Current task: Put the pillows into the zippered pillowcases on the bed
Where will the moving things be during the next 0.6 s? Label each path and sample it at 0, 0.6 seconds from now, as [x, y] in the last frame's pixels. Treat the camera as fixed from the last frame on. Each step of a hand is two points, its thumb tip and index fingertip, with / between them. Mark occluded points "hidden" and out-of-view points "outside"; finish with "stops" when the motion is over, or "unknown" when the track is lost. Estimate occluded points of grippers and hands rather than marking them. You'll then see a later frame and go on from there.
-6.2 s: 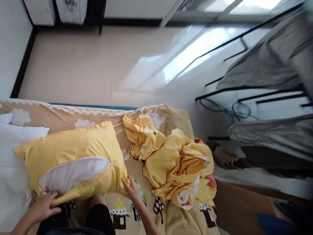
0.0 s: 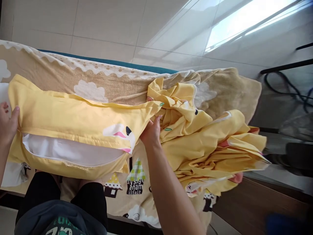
left hand: [20, 110]/[18, 106] [17, 116]/[14, 116]
right hand: [157, 112]/[140, 116] [168, 109]/[163, 111]

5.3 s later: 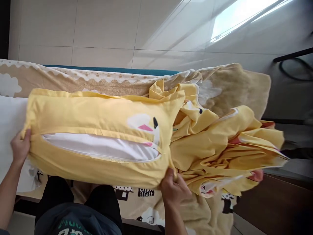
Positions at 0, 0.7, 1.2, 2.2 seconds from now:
right hand: [171, 168]/[171, 181] [145, 131]/[147, 126] [165, 129]/[164, 138] unknown

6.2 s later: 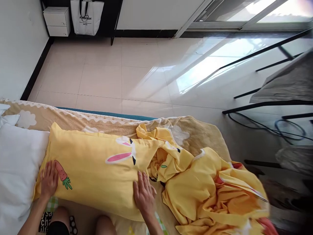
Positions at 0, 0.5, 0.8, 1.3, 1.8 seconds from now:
left hand: [56, 172]/[54, 162] [45, 172]/[45, 178] [70, 160]/[69, 149] [58, 141]/[56, 137] [74, 160]/[71, 150]
right hand: [134, 184]/[138, 173] [146, 196]/[146, 198] [117, 172]/[120, 161] [142, 153]/[141, 152] [127, 169]/[132, 159]

